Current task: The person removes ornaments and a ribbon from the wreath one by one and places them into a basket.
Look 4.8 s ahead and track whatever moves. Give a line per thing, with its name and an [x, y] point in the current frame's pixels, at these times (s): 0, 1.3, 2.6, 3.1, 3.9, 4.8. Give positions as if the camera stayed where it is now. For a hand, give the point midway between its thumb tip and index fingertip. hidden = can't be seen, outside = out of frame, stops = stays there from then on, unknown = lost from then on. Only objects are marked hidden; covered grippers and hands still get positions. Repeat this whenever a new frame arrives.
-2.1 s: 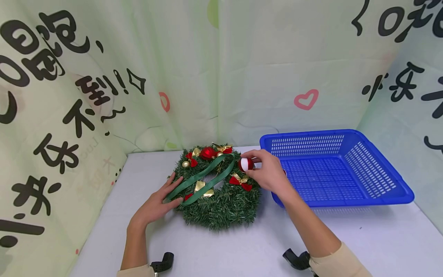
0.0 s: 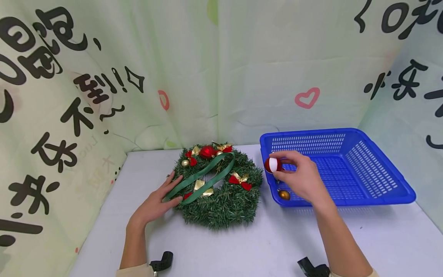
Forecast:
red and white ball ornament: [273, 165] [289, 167] [295, 175] [293, 178] [293, 181] [288, 182]
right hand: [277, 164] [292, 167] [297, 174] [294, 177] [294, 180] [294, 183]

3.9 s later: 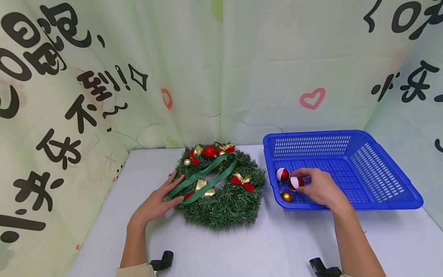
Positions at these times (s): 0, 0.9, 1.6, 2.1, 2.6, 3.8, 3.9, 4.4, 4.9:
right hand: [297, 182] [297, 185] [297, 184] [296, 181] [294, 176] [271, 162] [268, 161] [251, 153] [238, 143]

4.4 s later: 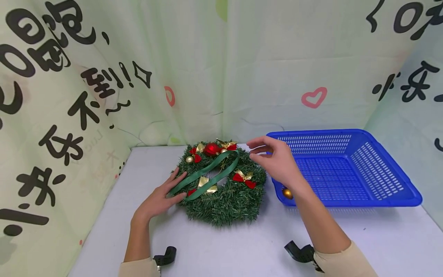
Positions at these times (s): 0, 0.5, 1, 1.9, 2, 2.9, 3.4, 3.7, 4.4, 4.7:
small pale gold ball ornament: [224, 151] [224, 151] [224, 151] [224, 151] [224, 151] [224, 151] [223, 152] [224, 151] [224, 146] [226, 142]
right hand: [254, 150] [240, 141] [235, 139] [231, 144] [231, 145] [229, 151] [229, 153] [229, 152] [231, 147] [232, 143]

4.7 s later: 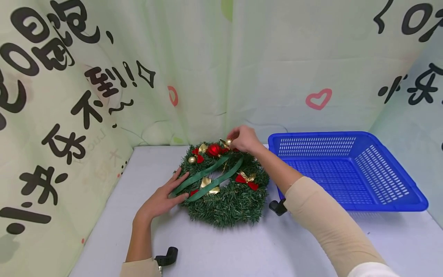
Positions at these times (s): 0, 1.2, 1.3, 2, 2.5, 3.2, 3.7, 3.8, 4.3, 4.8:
small pale gold ball ornament: [228, 142] [240, 134] [242, 134] [251, 140] [261, 144] [279, 148] [292, 155] [293, 156] [294, 162] [294, 167]
right hand: [235, 143] [246, 135] [247, 135] [256, 141] [266, 146] [283, 149] [296, 155] [297, 156] [298, 162] [298, 166]

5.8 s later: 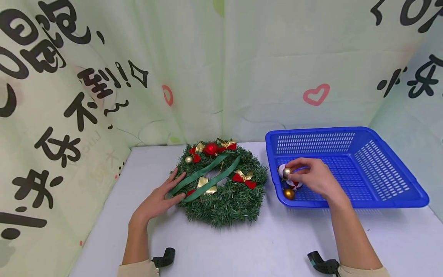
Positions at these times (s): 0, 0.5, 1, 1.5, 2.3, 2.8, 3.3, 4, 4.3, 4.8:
small pale gold ball ornament: [287, 172] [284, 183] [284, 183] [284, 183] [284, 183] [284, 183] [284, 183] hidden hidden hidden
right hand: [291, 172] [291, 172] [290, 172] [291, 172] [286, 162] [274, 158] [252, 149] [227, 139] [221, 140] [219, 142]

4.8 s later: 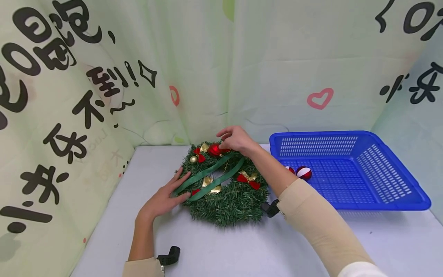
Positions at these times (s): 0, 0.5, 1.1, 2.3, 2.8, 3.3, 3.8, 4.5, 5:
shiny red ball ornament: [215, 150] [214, 150] [214, 150] [214, 148] [216, 144] [217, 142] [223, 141] [239, 144] [257, 144]
right hand: [224, 142] [222, 146] [220, 149] [220, 147] [221, 143] [223, 140] [229, 139] [246, 142] [264, 142]

